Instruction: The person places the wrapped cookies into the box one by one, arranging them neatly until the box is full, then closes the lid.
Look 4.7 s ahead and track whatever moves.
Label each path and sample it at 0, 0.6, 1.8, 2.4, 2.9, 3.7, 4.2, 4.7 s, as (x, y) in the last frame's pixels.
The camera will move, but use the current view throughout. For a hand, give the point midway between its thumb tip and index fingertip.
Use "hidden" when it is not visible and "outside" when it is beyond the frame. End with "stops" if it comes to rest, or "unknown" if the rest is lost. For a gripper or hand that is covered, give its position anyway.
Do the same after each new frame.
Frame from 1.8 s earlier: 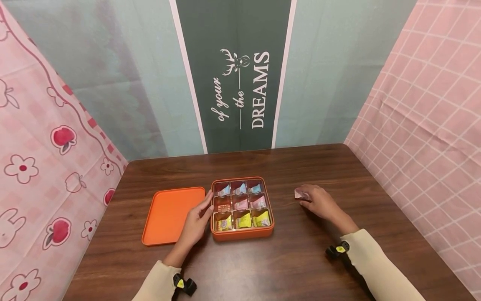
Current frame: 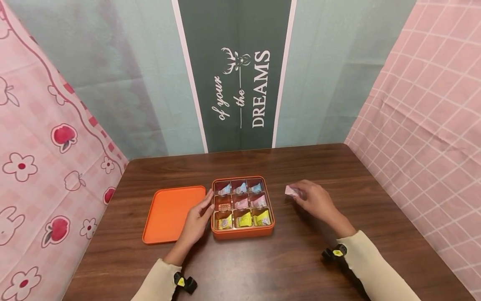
pink wrapped cookie: (291, 191) (283, 190) (256, 192) (243, 193) (236, 192) (224, 193) (222, 200) (222, 203)
right hand: (298, 193) (289, 193) (261, 195) (249, 197) (240, 195) (227, 197) (226, 205) (223, 208)

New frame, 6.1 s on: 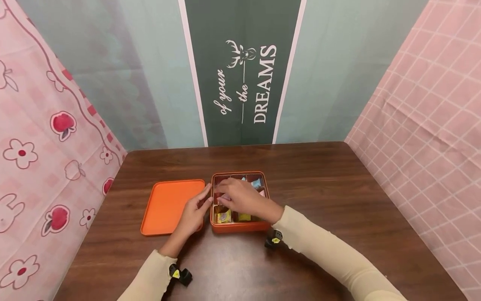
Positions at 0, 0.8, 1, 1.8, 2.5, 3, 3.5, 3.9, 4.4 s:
orange square lid: (174, 207) (174, 207) (174, 207) (174, 207) (176, 208) (174, 212) (168, 215) (164, 213) (173, 203)
left hand: (214, 193) (171, 190) (164, 194) (153, 199) (151, 207) (147, 211) (139, 212) (134, 211) (144, 199)
right hand: (218, 199) (200, 212) (196, 221) (190, 235) (191, 237) (191, 237) (194, 225) (193, 222) (202, 208)

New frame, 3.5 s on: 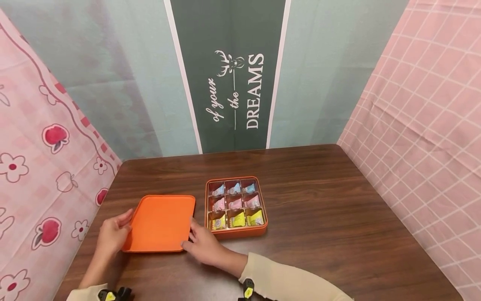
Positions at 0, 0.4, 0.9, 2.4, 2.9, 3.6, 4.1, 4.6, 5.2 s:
orange square lid: (160, 222) (157, 220) (165, 210) (219, 198) (226, 193) (226, 179) (227, 178) (231, 189) (233, 201)
left hand: (132, 221) (128, 220) (137, 207) (188, 201) (197, 196) (200, 186) (197, 184) (201, 192) (206, 206)
right hand: (188, 232) (187, 228) (195, 214) (251, 199) (260, 196) (263, 183) (264, 183) (264, 184) (263, 193)

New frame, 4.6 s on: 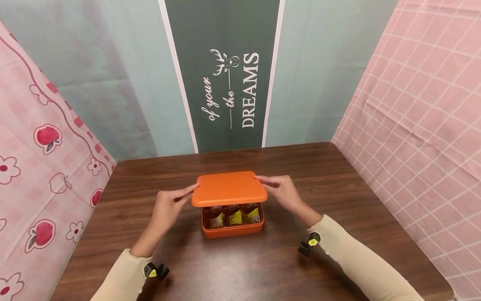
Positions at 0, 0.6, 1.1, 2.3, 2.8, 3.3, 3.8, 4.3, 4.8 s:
orange square lid: (228, 188) (230, 200) stops
left hand: (199, 191) (204, 205) (204, 206) (209, 216) (208, 216) unknown
right hand: (261, 183) (260, 191) (260, 194) (257, 175) (256, 177) (255, 177) (256, 175) (264, 186) (264, 204)

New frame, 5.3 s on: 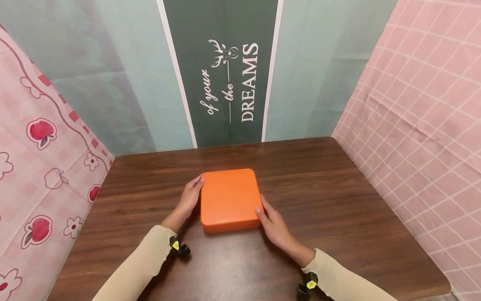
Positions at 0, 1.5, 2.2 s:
orange compartment box: (232, 205) (231, 203) (236, 196)
left hand: (207, 176) (207, 195) (214, 188)
right hand: (263, 202) (256, 187) (261, 180)

